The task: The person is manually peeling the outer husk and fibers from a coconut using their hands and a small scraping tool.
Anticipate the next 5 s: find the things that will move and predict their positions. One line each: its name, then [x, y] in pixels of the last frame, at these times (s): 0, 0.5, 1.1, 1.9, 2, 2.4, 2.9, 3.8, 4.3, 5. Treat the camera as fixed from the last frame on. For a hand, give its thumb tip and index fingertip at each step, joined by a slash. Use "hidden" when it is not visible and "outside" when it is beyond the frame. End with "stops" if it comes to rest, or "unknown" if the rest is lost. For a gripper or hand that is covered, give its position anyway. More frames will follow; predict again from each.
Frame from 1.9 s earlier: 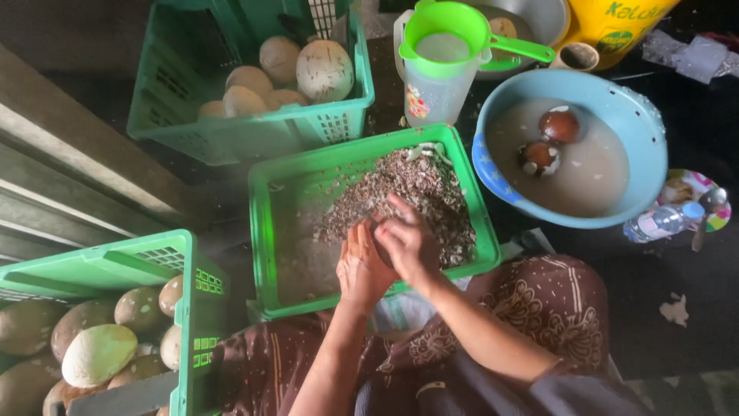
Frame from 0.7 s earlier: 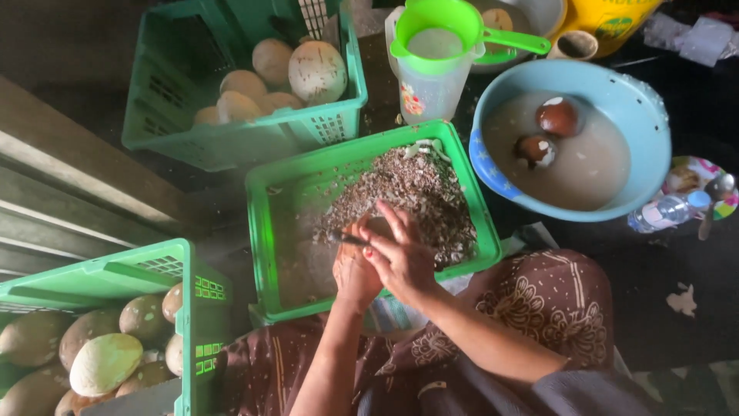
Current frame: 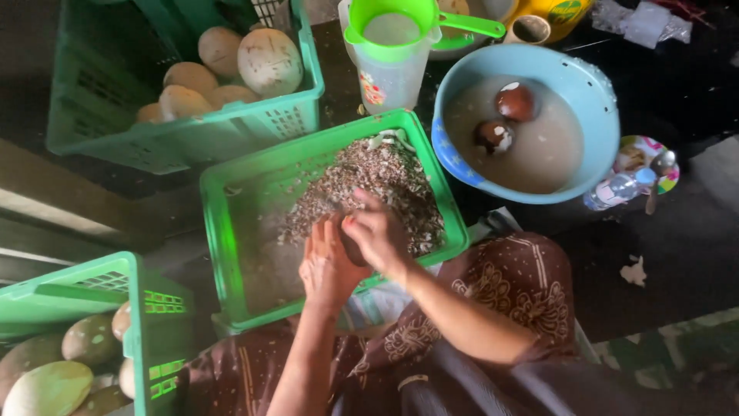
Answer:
small metal peeler: [342, 214] [330, 222] [353, 198] [347, 199] [341, 194] [346, 214] [349, 190] [350, 188] [350, 187] [343, 200]
left hand: [366, 268]/[339, 214] [368, 249]/[340, 220] [372, 272]/[341, 220] [368, 274]/[337, 220] [365, 271]/[335, 220] [370, 271]/[340, 217] [370, 271]/[339, 216] [370, 277]/[344, 219] [374, 271]/[344, 218] [376, 266]/[340, 214]
right hand: [343, 225]/[343, 224] [348, 239]/[340, 225] [356, 218]/[347, 215] [352, 217]/[345, 213] [340, 211]/[339, 211] [344, 222]/[341, 212] [352, 196]/[354, 201] [358, 222]/[355, 228] [354, 194]/[356, 200] [339, 219]/[340, 227]

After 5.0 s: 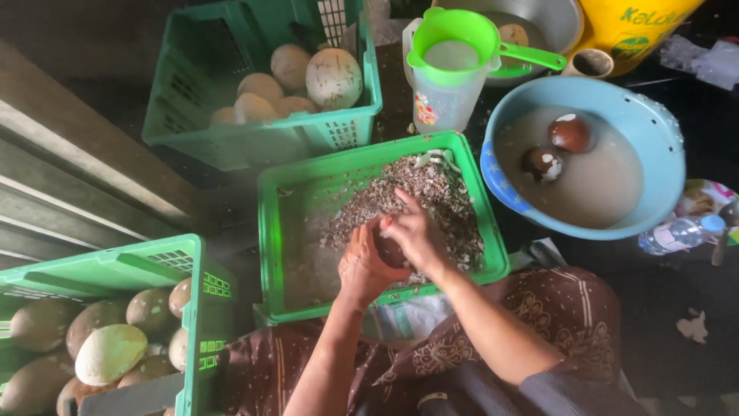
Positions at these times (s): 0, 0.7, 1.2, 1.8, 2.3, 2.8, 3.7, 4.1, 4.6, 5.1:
small metal peeler: [383, 208] [375, 220] [403, 212] [404, 210] [392, 209] [358, 225] [382, 206] [381, 203] [379, 209] [376, 215]
right hand: [380, 224]/[379, 232] [385, 233]/[383, 238] [394, 212]/[393, 214] [403, 223]/[393, 218] [386, 213]/[383, 212] [372, 238]/[369, 225] [386, 217]/[388, 222] [394, 220]/[383, 227] [386, 217]/[382, 221] [384, 229]/[381, 213]

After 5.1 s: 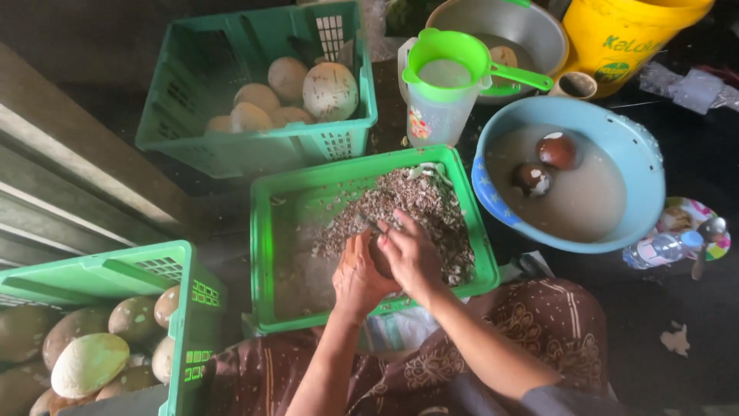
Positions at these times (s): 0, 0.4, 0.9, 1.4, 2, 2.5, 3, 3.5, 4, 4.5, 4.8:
small metal peeler: [373, 225] [374, 228] [382, 227] [389, 225] [387, 217] [385, 211] [384, 228] [387, 212] [374, 217] [390, 222] [390, 220]
right hand: [381, 238]/[378, 223] [380, 244]/[381, 239] [395, 239]/[383, 239] [383, 236]/[392, 254] [374, 257]/[370, 246] [382, 223]/[381, 227] [385, 234]/[380, 248] [387, 220]/[383, 227] [374, 233]/[378, 235] [391, 234]/[383, 236] [378, 238]/[377, 243]

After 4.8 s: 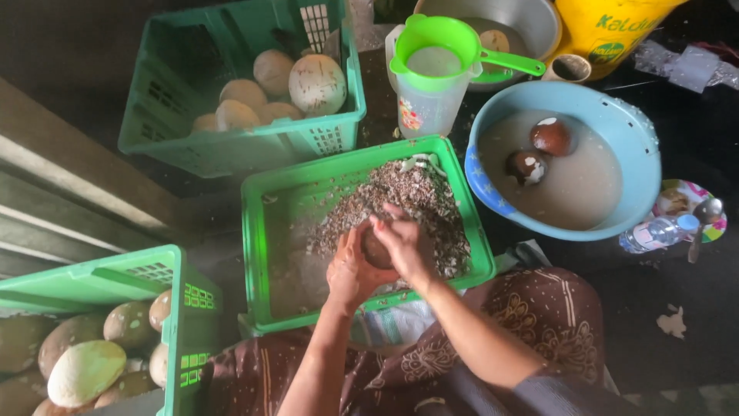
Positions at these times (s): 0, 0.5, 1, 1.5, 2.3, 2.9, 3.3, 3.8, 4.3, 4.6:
small metal peeler: [384, 212] [383, 209] [353, 258] [365, 248] [351, 239] [353, 245] [353, 243] [365, 222] [376, 203] [353, 251]
left hand: [402, 277]/[368, 227] [403, 280]/[376, 228] [395, 269]/[372, 225] [394, 268]/[375, 224] [400, 273]/[371, 229] [351, 251]/[371, 219] [396, 266]/[374, 220] [400, 277]/[377, 222] [389, 285]/[372, 230] [396, 270]/[367, 219]
right hand: [372, 230]/[370, 235] [385, 227]/[380, 223] [365, 263]/[359, 249] [371, 257]/[366, 240] [365, 251]/[359, 236] [366, 250]/[361, 236] [367, 254]/[362, 237] [372, 230]/[370, 231] [387, 221]/[378, 227] [372, 250]/[369, 239]

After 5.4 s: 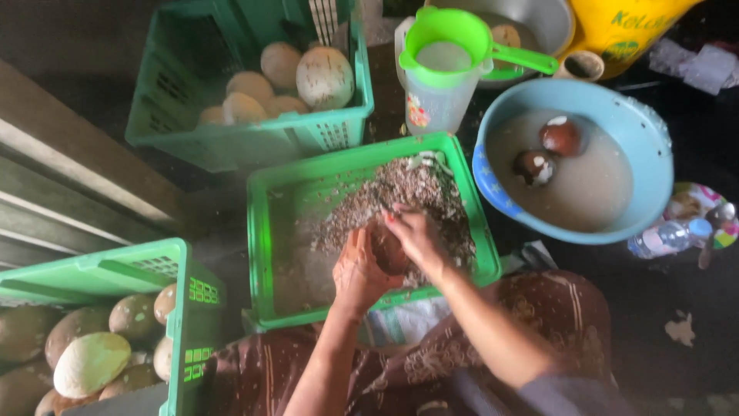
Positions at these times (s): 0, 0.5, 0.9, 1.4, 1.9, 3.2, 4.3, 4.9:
small metal peeler: [385, 206] [390, 201] [390, 198] [396, 205] [367, 222] [387, 210] [393, 194] [362, 238]
left hand: [403, 282]/[374, 225] [405, 278]/[382, 219] [405, 275]/[385, 217] [404, 275]/[377, 220] [406, 273]/[379, 232] [408, 275]/[381, 223] [407, 279]/[380, 221] [402, 265]/[380, 224]
right hand: [381, 216]/[382, 215] [385, 213]/[386, 217] [393, 217]/[383, 212] [380, 214]/[383, 211] [379, 239]/[377, 223] [384, 218]/[379, 220] [394, 202]/[396, 218] [366, 250]/[363, 230]

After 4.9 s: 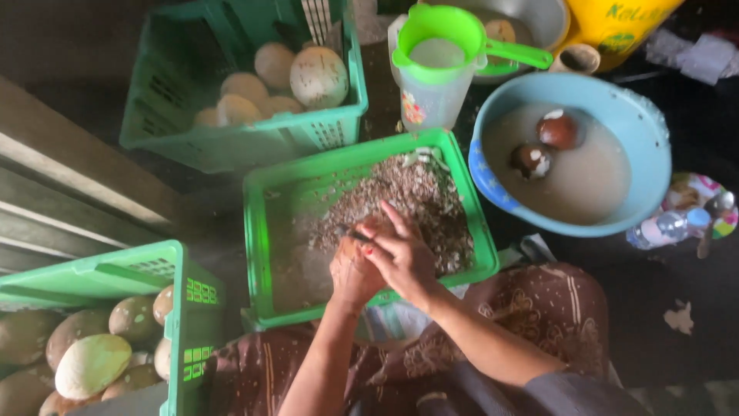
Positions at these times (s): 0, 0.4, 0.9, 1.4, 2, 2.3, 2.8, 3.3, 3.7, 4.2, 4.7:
brown shelled coconut: [374, 240] [387, 247] [386, 245] [393, 242] [385, 246] [389, 239] [371, 238] [379, 242] [387, 245] [377, 243] [376, 240]
small metal peeler: [358, 236] [399, 203] [382, 202] [398, 199] [382, 201] [388, 204] [347, 242] [375, 215] [407, 202] [363, 213] [354, 240]
left hand: [400, 262]/[377, 221] [399, 273]/[380, 218] [403, 278]/[373, 219] [404, 265]/[382, 214] [404, 272]/[375, 218] [399, 269]/[380, 214] [395, 256]/[368, 215] [397, 271]/[376, 220] [409, 277]/[372, 215] [409, 270]/[372, 220] [394, 255]/[371, 216]
right hand: [363, 248]/[359, 229] [393, 204]/[393, 215] [379, 213]/[381, 212] [395, 208]/[390, 211] [375, 214]/[374, 217] [391, 216]/[384, 225] [365, 250]/[361, 235] [376, 227]/[377, 219] [412, 211]/[403, 212] [376, 234]/[372, 221] [367, 246]/[362, 227]

